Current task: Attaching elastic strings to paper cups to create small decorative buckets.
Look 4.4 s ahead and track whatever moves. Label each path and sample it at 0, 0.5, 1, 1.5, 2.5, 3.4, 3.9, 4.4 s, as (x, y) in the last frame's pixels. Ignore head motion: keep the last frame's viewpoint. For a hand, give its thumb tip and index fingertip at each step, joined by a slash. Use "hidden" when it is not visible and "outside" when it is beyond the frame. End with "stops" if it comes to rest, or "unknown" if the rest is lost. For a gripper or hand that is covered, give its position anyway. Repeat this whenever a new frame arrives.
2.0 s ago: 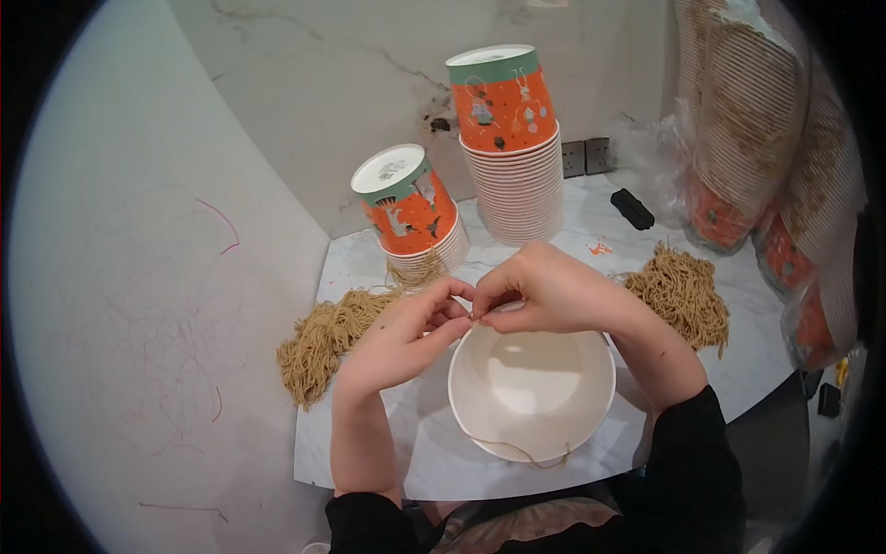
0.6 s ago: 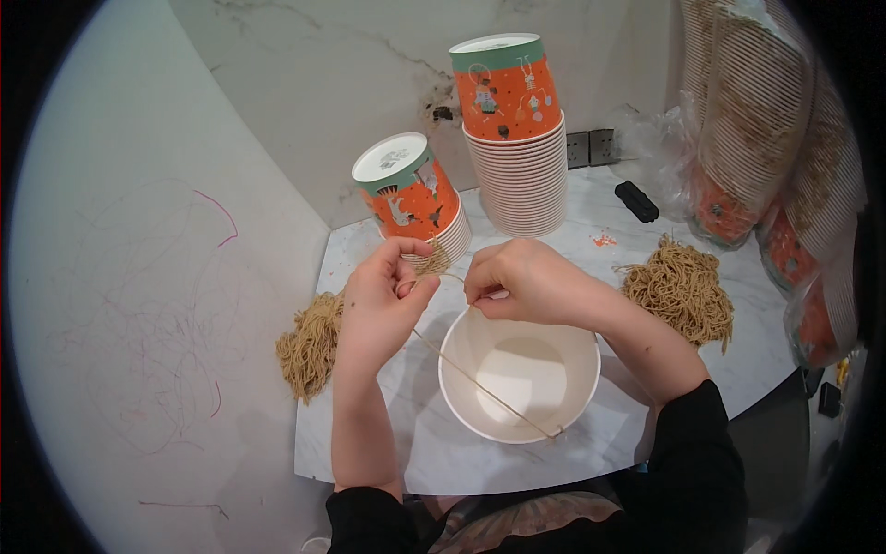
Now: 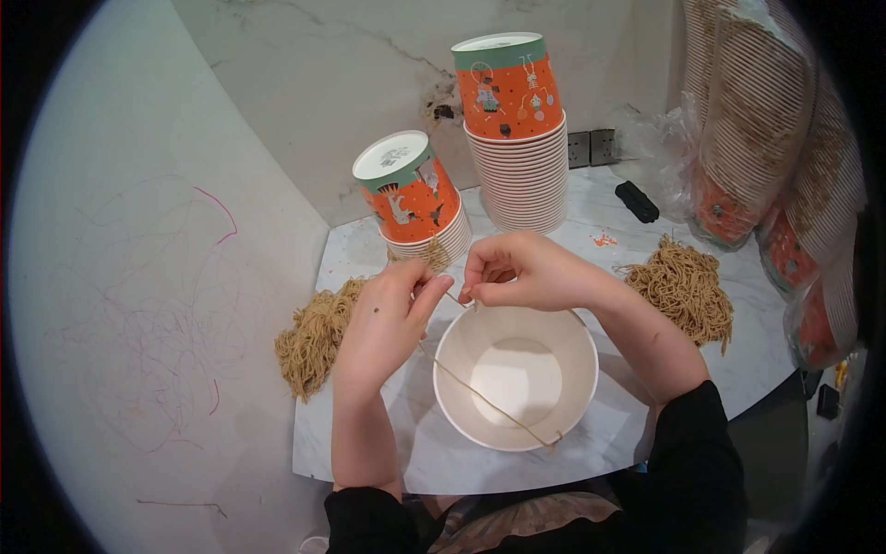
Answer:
orange and green paper cup: (515, 374) (518, 357) (513, 357) (503, 375) (496, 387) (493, 384) stops
tan elastic string: (464, 385) (465, 382) (461, 384) (449, 383) (442, 390) (440, 387) stops
left hand: (446, 287)/(426, 297) (462, 305)/(445, 304) (448, 302)/(440, 297) (453, 287)/(444, 281) (458, 305)/(455, 303) (452, 291)/(450, 289) stops
right hand: (476, 296)/(478, 296) (476, 274)/(474, 272) (474, 257)/(471, 255) (472, 288)/(463, 279) (471, 295)/(466, 272) (463, 309)/(477, 294) stops

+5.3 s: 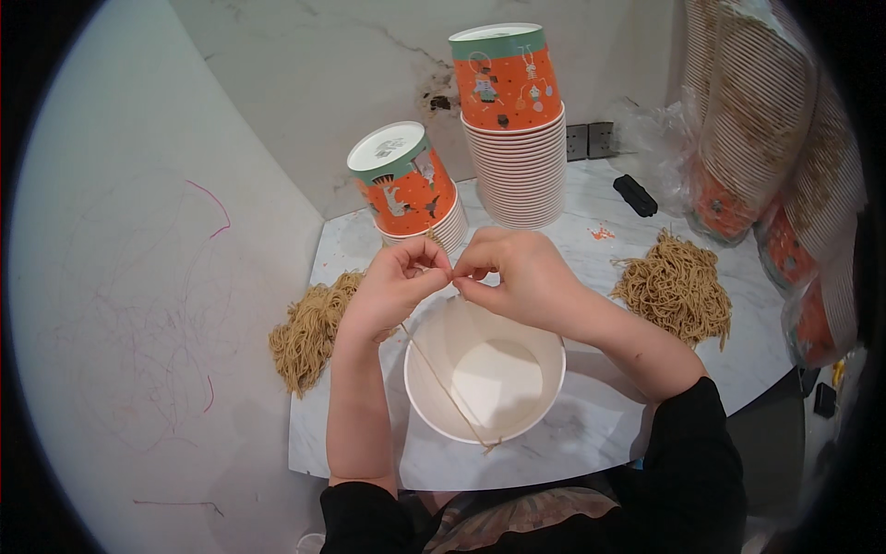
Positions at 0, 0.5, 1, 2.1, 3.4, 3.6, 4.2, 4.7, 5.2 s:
orange and green paper cup: (485, 368) (484, 367) (484, 367) (476, 353) (478, 358) (484, 354) (482, 346) (477, 357) (478, 360)
left hand: (449, 274)/(447, 271) (448, 276)/(449, 263) (442, 276)/(444, 265) (446, 247)/(447, 243) (451, 253)/(440, 242) (454, 250)/(442, 239) (450, 245)/(435, 239) (441, 264)/(447, 257) (444, 250)/(447, 255)
right hand: (466, 285)/(461, 276) (466, 279)/(466, 271) (459, 282)/(459, 275) (465, 261)/(466, 252) (467, 258)/(474, 246) (468, 257)/(474, 242) (461, 250)/(463, 244) (457, 249)/(458, 253) (460, 255)/(461, 254)

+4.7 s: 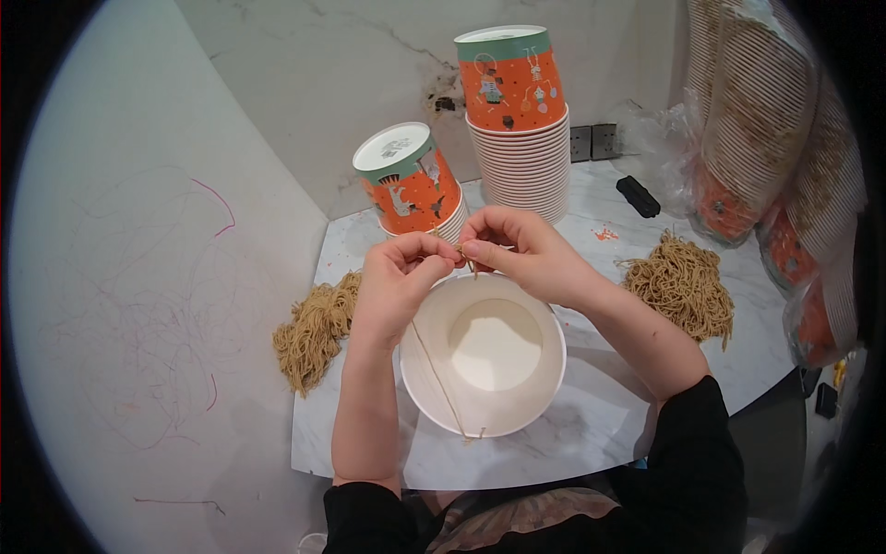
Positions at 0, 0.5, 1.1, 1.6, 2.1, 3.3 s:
orange and green paper cup: (483, 356) (484, 359) (482, 353) (484, 354) (478, 341) (481, 320)
tan elastic string: (432, 366) (434, 364) (434, 369) (439, 373) (444, 361) (442, 278)
left hand: (447, 263)/(454, 256) (451, 249)/(453, 254) (447, 269)/(447, 271) (459, 274)/(454, 275) (450, 253)/(446, 264) (468, 283)/(457, 285)
right hand: (463, 248)/(464, 252) (467, 254)/(467, 253) (476, 261)/(479, 254) (480, 266)/(483, 257) (471, 262)/(467, 253) (476, 250)/(479, 244)

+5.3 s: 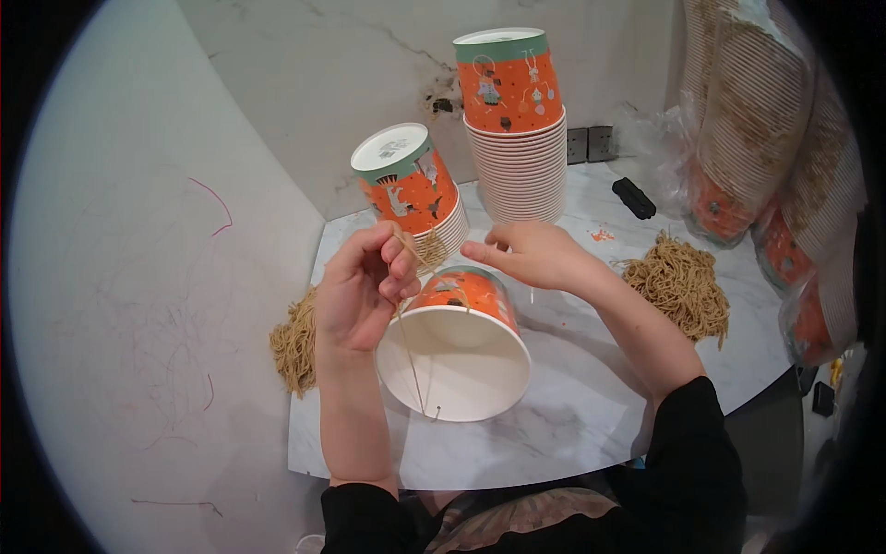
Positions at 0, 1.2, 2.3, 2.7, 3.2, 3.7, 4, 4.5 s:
orange and green paper cup: (455, 346) (276, 175) (366, 192) (368, 195) (374, 194) (401, 180) stops
orange and green paper cup: (508, 84) (508, 84) (508, 84) (508, 84) (508, 84) (506, 83) (506, 78) (479, 8)
left hand: (378, 224)/(377, 259) (356, 266)/(325, 235) (376, 280)/(371, 255) (378, 282)/(371, 258) (373, 281)/(364, 258) (384, 288)/(372, 254) (378, 286)/(366, 246) (360, 267)/(343, 226)
right hand: (467, 252)/(504, 259) (371, 134)/(349, 115) (410, 150)/(403, 135) (414, 156)/(405, 145) (414, 162)/(409, 150) (504, 62)/(509, 39) (506, 54)/(512, 33) outside

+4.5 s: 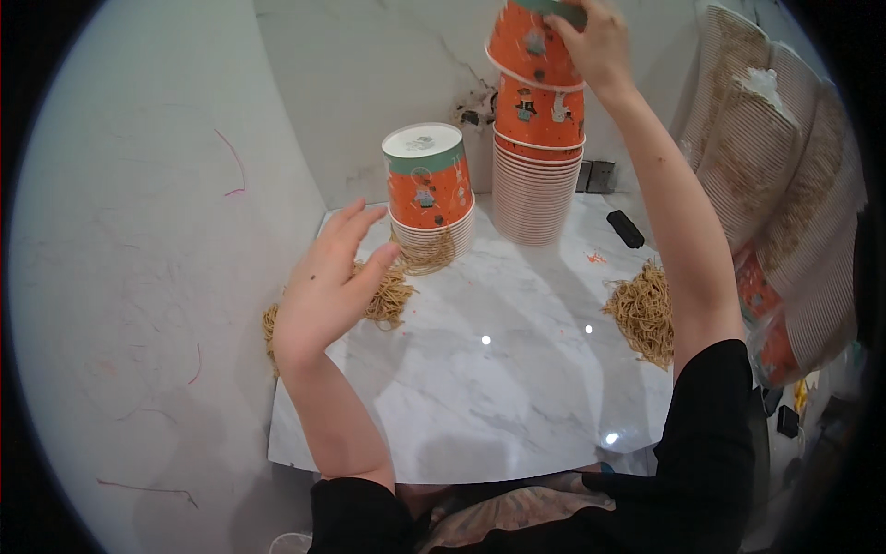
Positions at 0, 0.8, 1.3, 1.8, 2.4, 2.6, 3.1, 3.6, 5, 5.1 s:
orange and green paper cup: (537, 42) (463, 232) (489, 282) (494, 287) (492, 285) (492, 292) (502, 289) (530, 320) (511, 324) (513, 324)
tan elastic string: hidden hidden hidden hidden (543, 286) (574, 282) (532, 294) (574, 276) (510, 273) (511, 273)
left hand: (398, 250)/(378, 210) (417, 244)/(410, 203) (429, 288)/(442, 269) (413, 285)/(422, 273) (414, 281)/(424, 275) (411, 278)/(420, 271) (517, 314)/(520, 256) (526, 282)/(521, 285) (504, 273)/(498, 279) (502, 276)/(497, 280)
right hand: (553, 19)/(566, 3) (586, 241)/(587, 216) (617, 275)/(625, 264) (612, 279)/(614, 271) (561, 282)/(560, 269) (567, 285)/(568, 273) (550, 297)/(545, 284) (552, 280)/(553, 267) (518, 273)/(516, 266) (519, 274)/(518, 265)

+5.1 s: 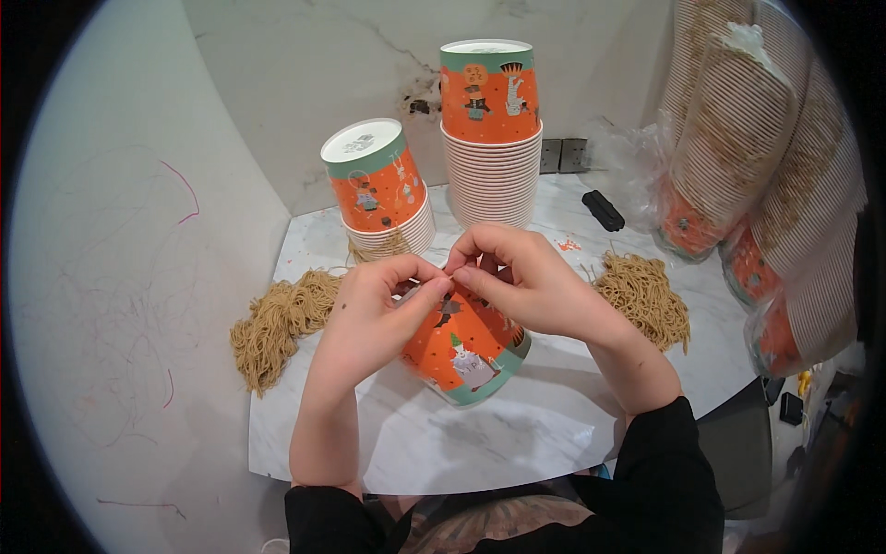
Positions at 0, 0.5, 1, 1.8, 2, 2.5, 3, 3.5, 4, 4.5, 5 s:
orange and green paper cup: (464, 332) (462, 331) (466, 307) (464, 292) (462, 293) (460, 316) (412, 305) (472, 369) (507, 391) (539, 405) (540, 396)
tan elastic string: (454, 278) (451, 280) (469, 257) (467, 257) (465, 259) (460, 259) (455, 272) (457, 282) (459, 308) (480, 339) (440, 335)
left hand: (443, 282)/(442, 285) (439, 285)/(440, 287) (438, 283)/(437, 234) (462, 288)/(457, 232) (458, 285)/(456, 232) (446, 271)/(459, 257) (438, 269)/(426, 269) (443, 291)/(433, 289) (446, 304)/(447, 294) (471, 340)/(504, 285) (400, 352)/(388, 339)
right hand: (460, 280)/(461, 269) (463, 282)/(465, 274) (480, 264)/(484, 251) (474, 263)/(483, 251) (474, 263)/(483, 252) (477, 263)/(481, 252) (471, 272)/(469, 263) (474, 272)/(468, 267) (472, 324)/(473, 313) (501, 358)/(491, 350) (494, 350)/(485, 343)

